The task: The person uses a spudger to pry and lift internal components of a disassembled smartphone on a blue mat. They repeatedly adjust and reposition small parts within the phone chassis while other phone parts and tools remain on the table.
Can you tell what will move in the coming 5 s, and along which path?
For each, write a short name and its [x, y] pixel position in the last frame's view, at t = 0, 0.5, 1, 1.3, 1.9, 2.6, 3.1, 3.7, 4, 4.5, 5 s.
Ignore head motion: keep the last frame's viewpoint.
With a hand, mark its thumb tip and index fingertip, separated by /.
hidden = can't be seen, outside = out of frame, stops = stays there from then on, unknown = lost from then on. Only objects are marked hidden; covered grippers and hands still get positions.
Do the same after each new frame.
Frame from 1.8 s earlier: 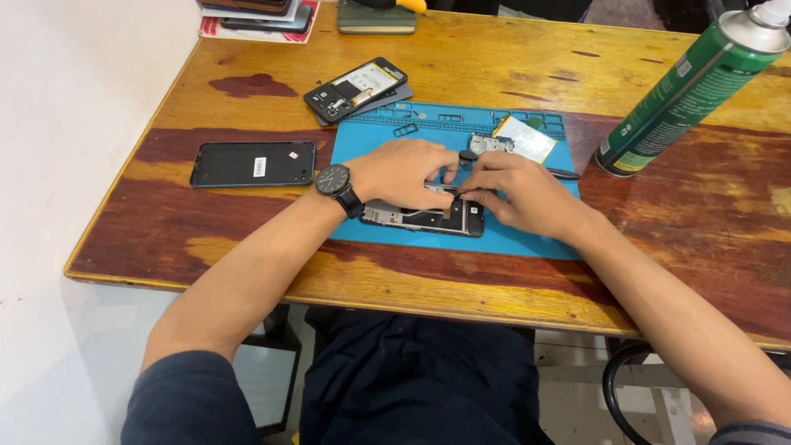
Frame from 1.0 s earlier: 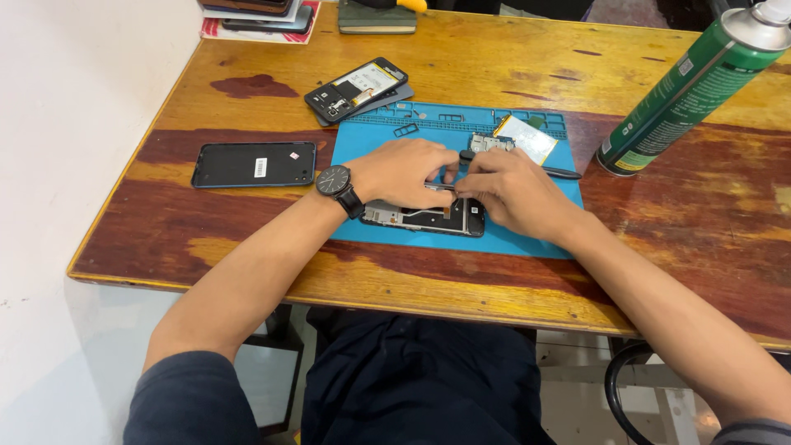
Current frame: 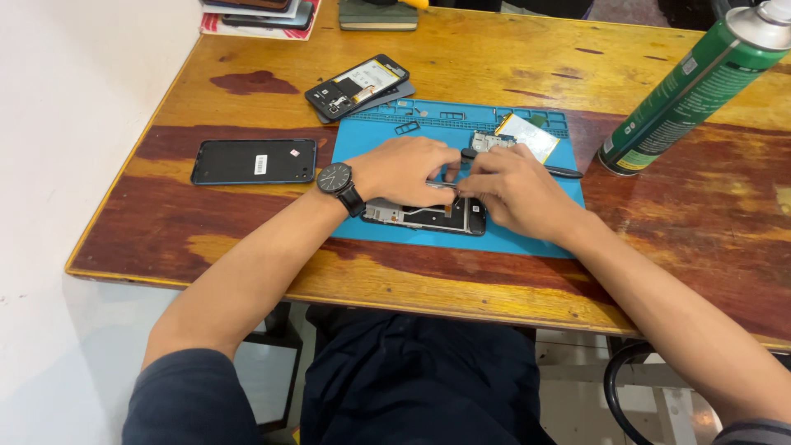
left hand: [448, 199]/[445, 180] [450, 201]/[441, 181] [453, 201]/[444, 180] [453, 202]/[442, 180] [454, 201]/[441, 180] [455, 200]/[445, 180] [453, 192]/[444, 180] [452, 179]/[449, 175] stops

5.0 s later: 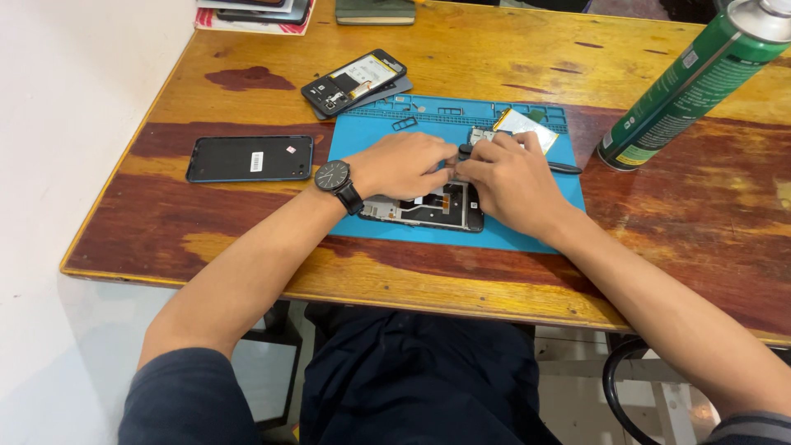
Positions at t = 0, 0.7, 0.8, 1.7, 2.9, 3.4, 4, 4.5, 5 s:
left hand: [448, 175]/[443, 170] [449, 174]/[444, 169] [447, 174]/[446, 170] [451, 177]/[445, 169] [455, 191]/[442, 174] stops

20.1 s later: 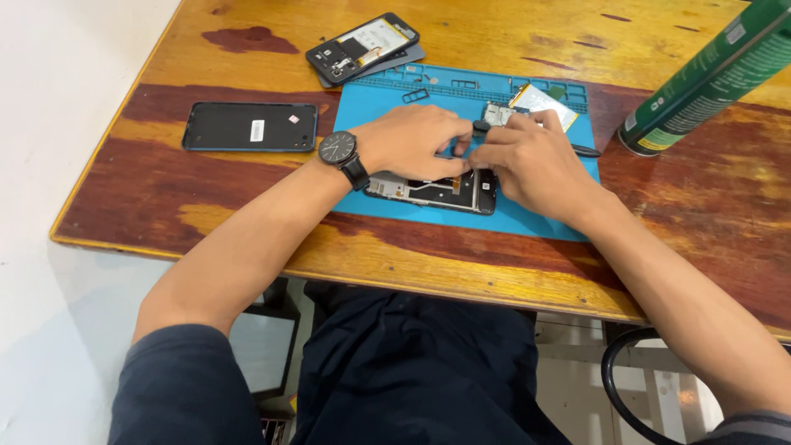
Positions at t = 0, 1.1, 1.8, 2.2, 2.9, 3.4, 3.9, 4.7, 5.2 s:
left hand: [463, 172]/[452, 153] [464, 159]/[452, 152] [463, 189]/[455, 151] [457, 209]/[451, 153] [457, 209]/[452, 153] [457, 208]/[452, 153] [466, 189]/[455, 151] [467, 184]/[453, 148] [465, 180]/[453, 150]
right hand: [500, 170]/[475, 166] [500, 165]/[481, 159] [501, 166]/[483, 160] [491, 168]/[475, 166] [492, 169]/[474, 166] [489, 172]/[474, 163] [491, 161]/[480, 155] [497, 150]/[491, 144] [495, 153]/[490, 146]

